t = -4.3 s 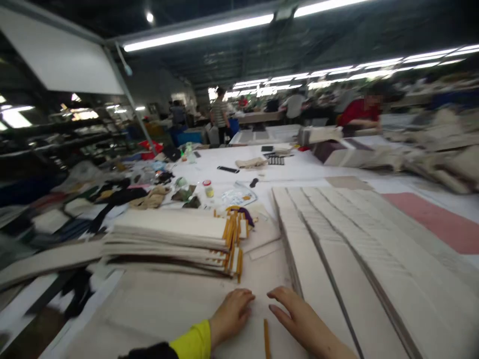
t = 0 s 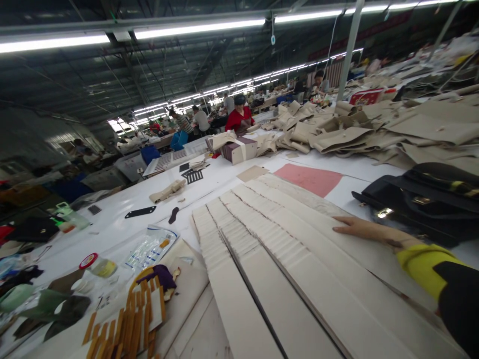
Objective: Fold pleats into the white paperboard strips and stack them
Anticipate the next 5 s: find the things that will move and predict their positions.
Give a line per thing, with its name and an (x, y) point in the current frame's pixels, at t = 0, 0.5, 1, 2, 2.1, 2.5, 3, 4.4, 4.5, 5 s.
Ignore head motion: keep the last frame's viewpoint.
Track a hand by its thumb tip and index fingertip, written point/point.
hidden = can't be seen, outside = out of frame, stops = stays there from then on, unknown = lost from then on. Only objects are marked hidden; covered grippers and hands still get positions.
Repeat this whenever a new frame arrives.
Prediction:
bundle of yellow-tipped white paperboard strips: (64, 345) (64, 345) (64, 345) (64, 345) (64, 345) (64, 345) outside outside outside outside

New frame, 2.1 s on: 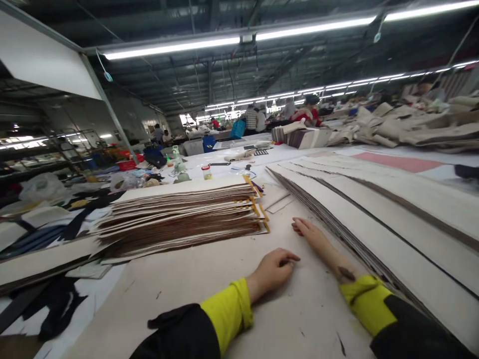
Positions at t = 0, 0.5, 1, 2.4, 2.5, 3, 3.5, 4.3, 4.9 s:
bundle of yellow-tipped white paperboard strips: (182, 189) (182, 189) (181, 190) (195, 272) (197, 270) (195, 272) stops
left hand: (291, 265)/(300, 260) (230, 313)/(241, 312) (230, 306)/(240, 304) (229, 281)/(236, 248) (229, 281)/(234, 247) (226, 281)/(236, 251) stops
right hand: (296, 219)/(292, 220) (262, 181)/(263, 189) (236, 173)/(237, 176) (318, 306)/(308, 266) (317, 307)/(310, 260) (342, 290)/(331, 271) (341, 285)/(330, 273) (327, 290)/(326, 272) (315, 293)/(317, 287)

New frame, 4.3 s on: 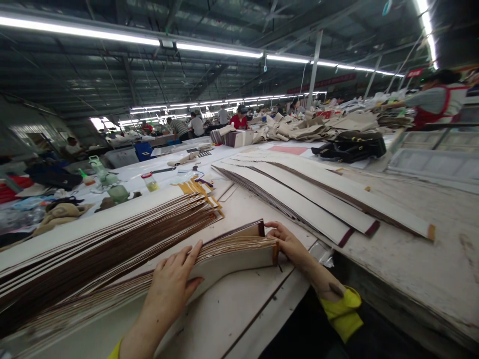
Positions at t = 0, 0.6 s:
right hand: (267, 237)/(265, 227) (261, 244)/(262, 240)

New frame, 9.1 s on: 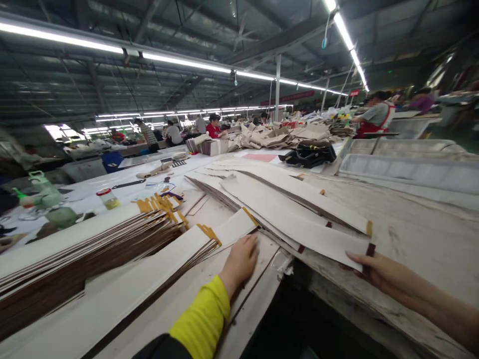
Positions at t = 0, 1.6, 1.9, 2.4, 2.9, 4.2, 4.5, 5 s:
bundle of yellow-tipped white paperboard strips: (127, 294) (127, 294) (127, 294) (135, 296) (151, 329) (150, 335) (142, 350) outside
maroon-tipped white paperboard strip: (292, 221) (270, 212) (242, 220) stops
left hand: (259, 249)/(262, 234) (257, 279)/(262, 265) (171, 313)/(181, 290) (124, 319)/(135, 306) outside/(123, 318) outside/(112, 326) outside/(122, 346) outside/(127, 312)
right hand: (346, 264)/(344, 243) (317, 231)/(313, 222) (211, 236)/(215, 230) (193, 238)/(202, 228) (235, 289)/(224, 274) (158, 258)/(172, 263) (221, 217)/(217, 221) (218, 236)/(205, 242)

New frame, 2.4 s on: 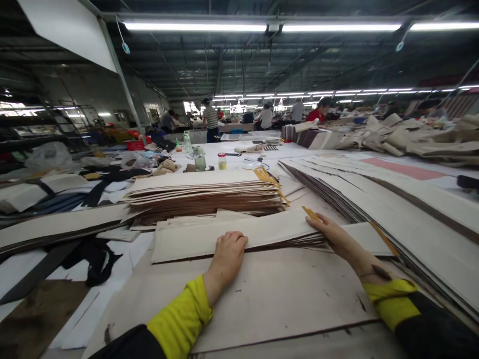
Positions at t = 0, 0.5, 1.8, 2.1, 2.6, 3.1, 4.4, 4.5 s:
bundle of yellow-tipped white paperboard strips: (236, 234) (252, 264) (255, 269) (244, 273) (218, 269) (213, 267) (215, 271) (215, 271)
left hand: (244, 245)/(250, 242) (250, 272)/(254, 245) (255, 283)/(264, 247) (253, 281)/(254, 263) (255, 276)/(261, 244) (250, 270)/(258, 242) stops
right hand: (305, 220)/(307, 215) (376, 301)/(350, 275) (286, 220)/(288, 229) (382, 217)/(362, 219) (354, 234)/(324, 231) (349, 254)/(327, 248) (315, 260)/(316, 253) (315, 261)/(317, 253)

